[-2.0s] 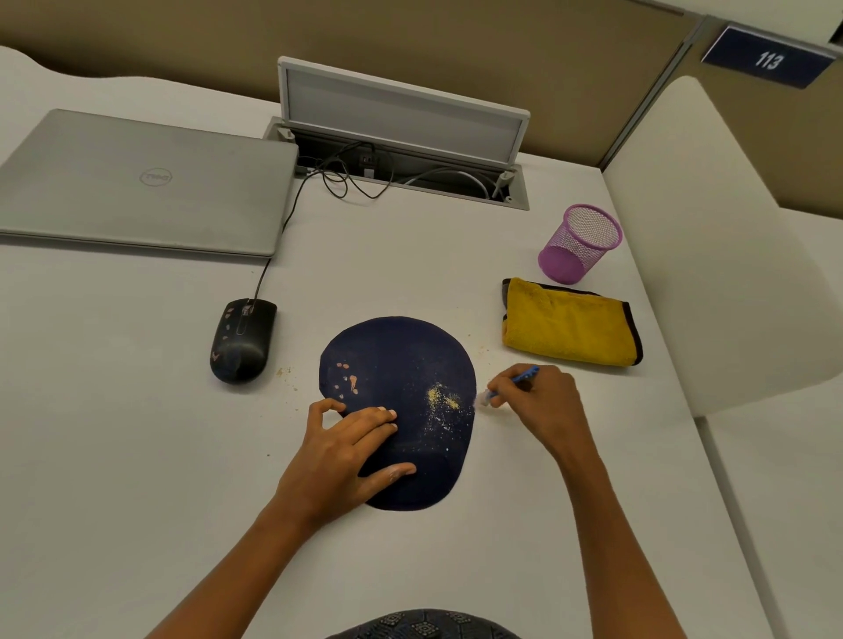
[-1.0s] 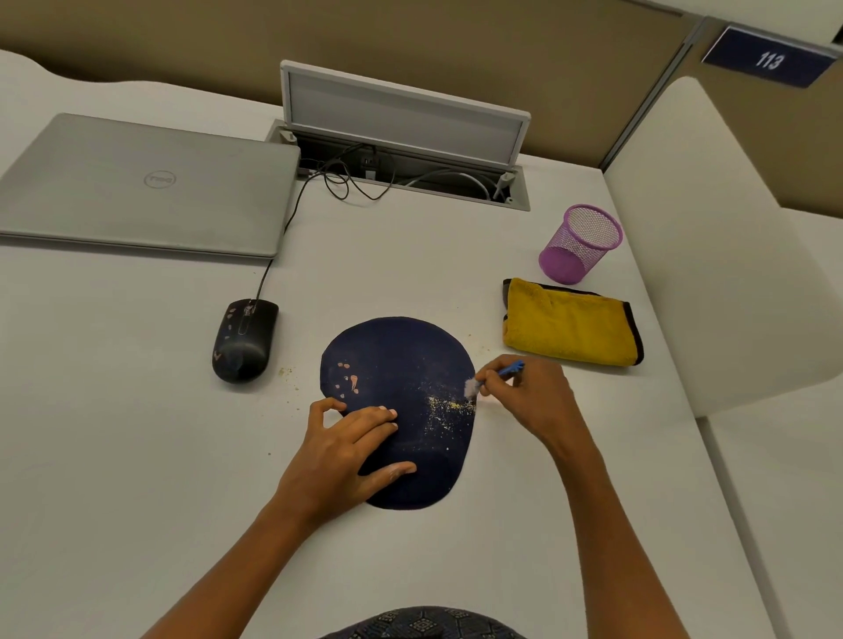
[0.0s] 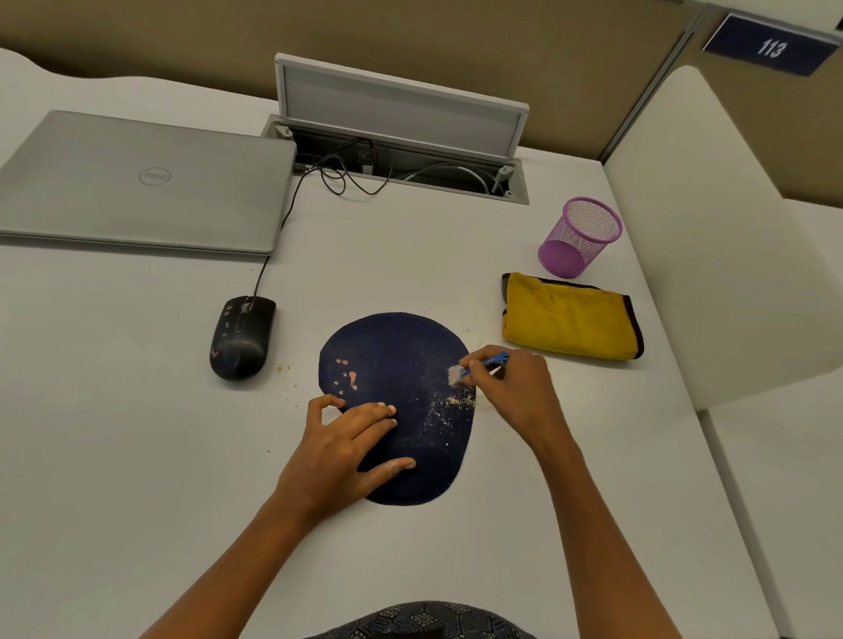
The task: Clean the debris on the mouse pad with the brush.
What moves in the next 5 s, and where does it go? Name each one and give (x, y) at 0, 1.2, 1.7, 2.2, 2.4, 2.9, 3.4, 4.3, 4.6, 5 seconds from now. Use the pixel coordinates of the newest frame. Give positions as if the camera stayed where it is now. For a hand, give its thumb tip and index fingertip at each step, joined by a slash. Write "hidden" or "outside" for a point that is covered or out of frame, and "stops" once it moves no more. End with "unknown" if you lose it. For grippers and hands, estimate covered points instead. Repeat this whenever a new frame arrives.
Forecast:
small blue brush with white bristles: (478, 366) (471, 363) (487, 355) (483, 346) (430, 363) (499, 374) (510, 374) (482, 377) (502, 389) (472, 394)
right hand: (464, 361)/(456, 364) (467, 359)/(461, 352) (482, 348)/(477, 342) (471, 340)/(462, 338) (435, 354)/(424, 353) (494, 365)/(487, 372) (498, 363)/(491, 365) (477, 366)/(473, 370) (491, 376)/(493, 378) (469, 387)/(465, 389)

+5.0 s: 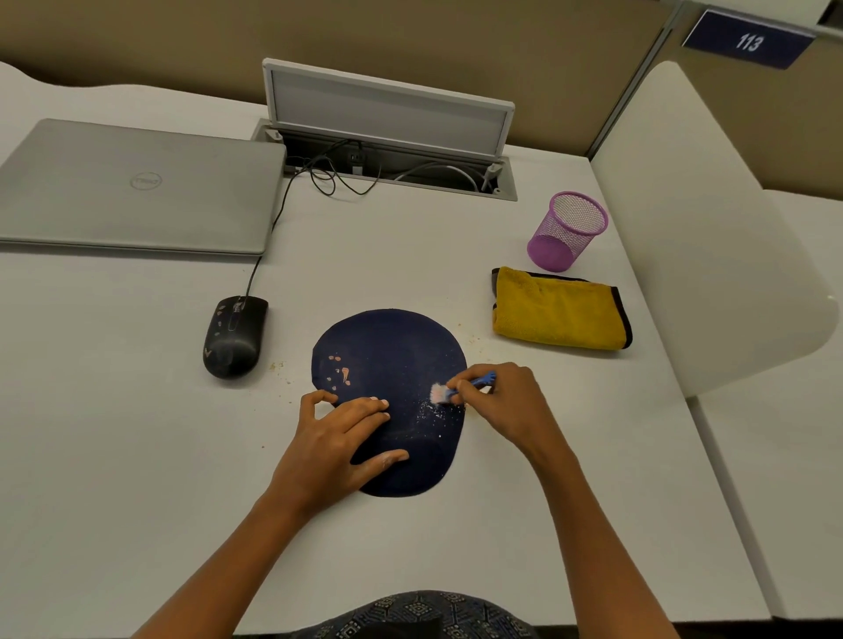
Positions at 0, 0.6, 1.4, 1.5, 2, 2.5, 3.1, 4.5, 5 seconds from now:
small blue brush with white bristles: (462, 386) (489, 379) (428, 399) (439, 396) (441, 400) (464, 393) (423, 405) (461, 375) (430, 389)
left hand: (398, 453)/(382, 416) (399, 451)/(382, 415) (399, 452)/(380, 413) (399, 452)/(380, 411) (401, 458)/(376, 408) (401, 457)/(375, 408) (401, 458)/(377, 407) (403, 457)/(378, 385) (406, 456)/(380, 386)
right hand: (459, 379)/(456, 382) (473, 370)/(472, 376) (423, 391)/(415, 400) (430, 390)/(425, 395) (430, 393)/(424, 403) (453, 386)/(446, 399) (412, 406)/(405, 409) (450, 369)/(449, 372) (414, 391)/(406, 389)

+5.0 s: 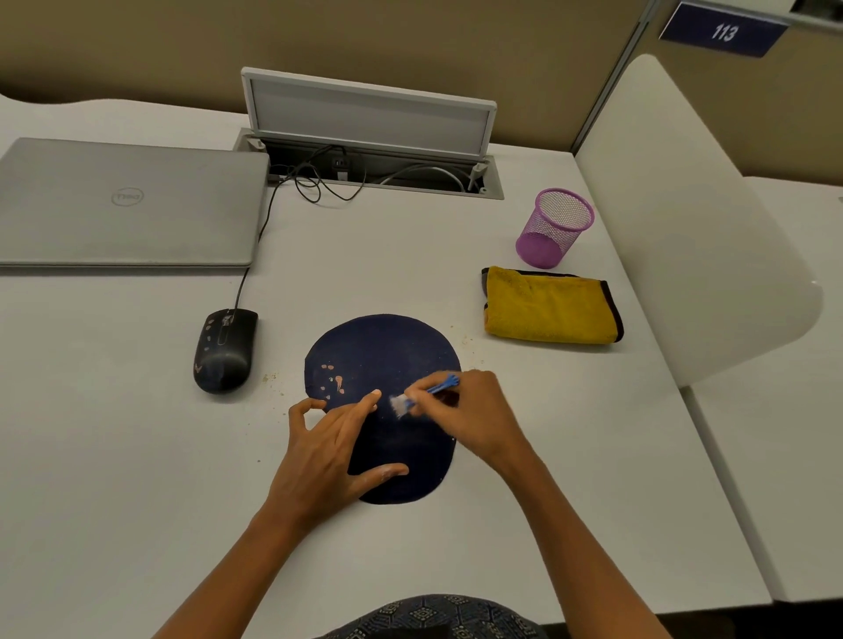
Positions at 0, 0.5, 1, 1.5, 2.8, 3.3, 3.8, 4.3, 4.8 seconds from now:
small blue brush with white bristles: (425, 393) (415, 406) (437, 387) (464, 358) (453, 328) (389, 352) (422, 328) (449, 330) (463, 320)
left hand: (404, 462)/(375, 393) (404, 463)/(375, 394) (425, 461)/(401, 415) (425, 462)/(405, 426) stops
right hand: (410, 395)/(402, 395) (405, 404)/(396, 405) (436, 375)/(432, 371) (458, 351)/(459, 346) (439, 325)/(431, 323) (385, 345)/(375, 346) (428, 316)/(423, 318) (449, 320)/(444, 326) (460, 312)/(454, 319)

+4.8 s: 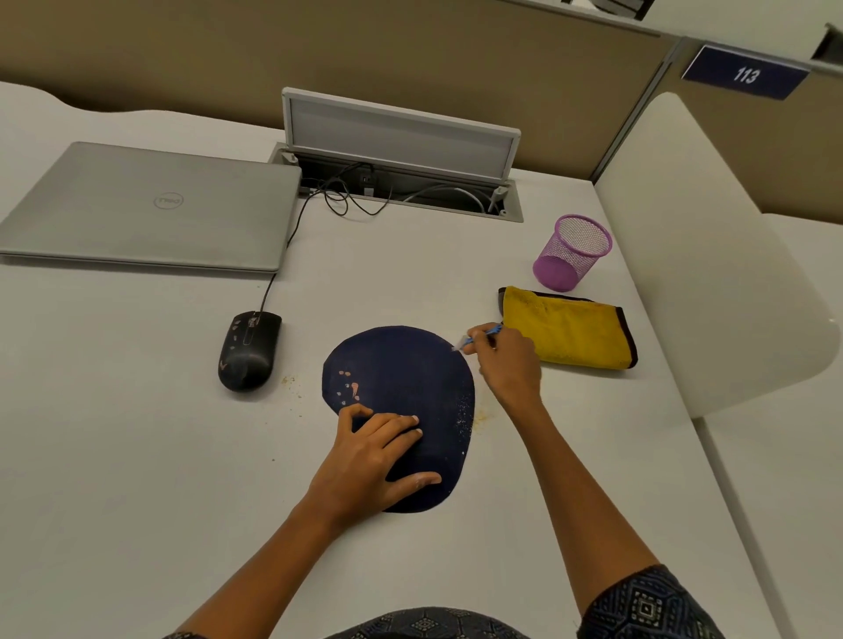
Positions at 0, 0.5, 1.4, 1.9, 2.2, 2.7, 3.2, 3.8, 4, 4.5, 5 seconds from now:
small blue brush with white bristles: (478, 336) (496, 359) (501, 380) (503, 388) (505, 390) (505, 400) (497, 412) (504, 414) (508, 411) (480, 412) (476, 394)
left hand: (433, 471)/(417, 433) (434, 472)/(417, 432) (432, 472)/(416, 432) (433, 472)/(416, 432) (433, 472)/(416, 432) (433, 471)/(415, 431) (433, 471)/(415, 431) (432, 471)/(415, 432) (435, 469)/(415, 432) (436, 469)/(413, 424) (437, 469)/(411, 393)
right hand: (476, 327)/(469, 334) (489, 347)/(486, 354) (488, 381)/(482, 373) (494, 382)/(494, 372) (491, 388)/(487, 376) (495, 394)/(495, 384) (493, 406)/(489, 392) (487, 410)/(484, 400) (494, 399)/(497, 398) (477, 403)/(475, 397) (468, 393)/(459, 389)

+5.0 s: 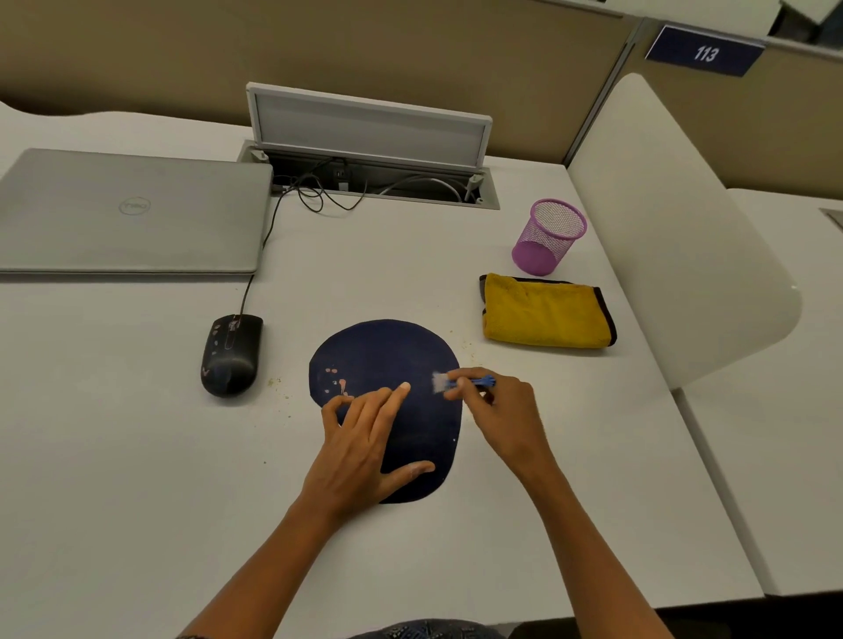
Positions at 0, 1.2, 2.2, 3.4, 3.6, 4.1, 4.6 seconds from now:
small blue brush with white bristles: (464, 382) (484, 433) (493, 436) (478, 395) (471, 379) (442, 380) (434, 360)
left hand: (430, 458)/(399, 386) (427, 459)/(405, 423) stops
right hand: (455, 381)/(446, 379) (485, 425)/(472, 417) (485, 436)/(469, 439) (478, 388)/(475, 379) (461, 381)/(450, 380) (439, 373)/(427, 379) (441, 346)/(433, 350)

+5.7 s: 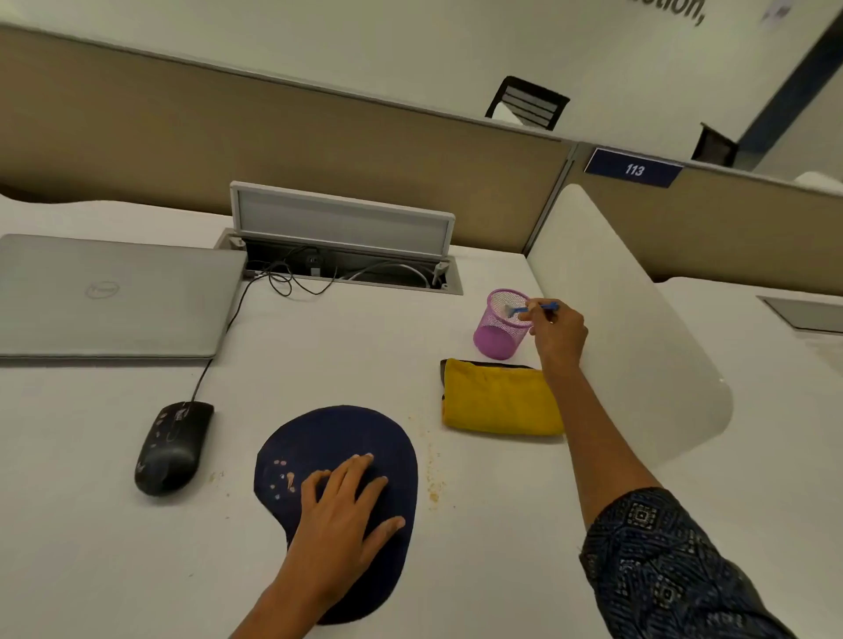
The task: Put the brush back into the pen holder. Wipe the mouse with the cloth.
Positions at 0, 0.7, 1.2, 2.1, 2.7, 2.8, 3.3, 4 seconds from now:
small blue brush with white bristles: (531, 308) (520, 330) (520, 330) (520, 330) (520, 330) (520, 330) hidden hidden
yellow cloth with dark edging: (503, 399) (503, 399) (509, 393) (352, 403) (248, 345) (210, 341) (171, 363) (158, 357)
left hand: (400, 516)/(380, 516) (400, 472)/(381, 425) (397, 463)/(392, 422) (346, 404)/(330, 367) (194, 456)/(101, 443) (185, 475)/(93, 471) (188, 463)/(140, 462) (190, 466)/(145, 471)
right hand: (534, 301)/(532, 305) (474, 395)/(476, 378) (491, 406)/(476, 375) (363, 341)/(349, 339) (244, 361)/(237, 318) (224, 357)/(209, 324) (176, 391)/(148, 387) (179, 392)/(144, 399)

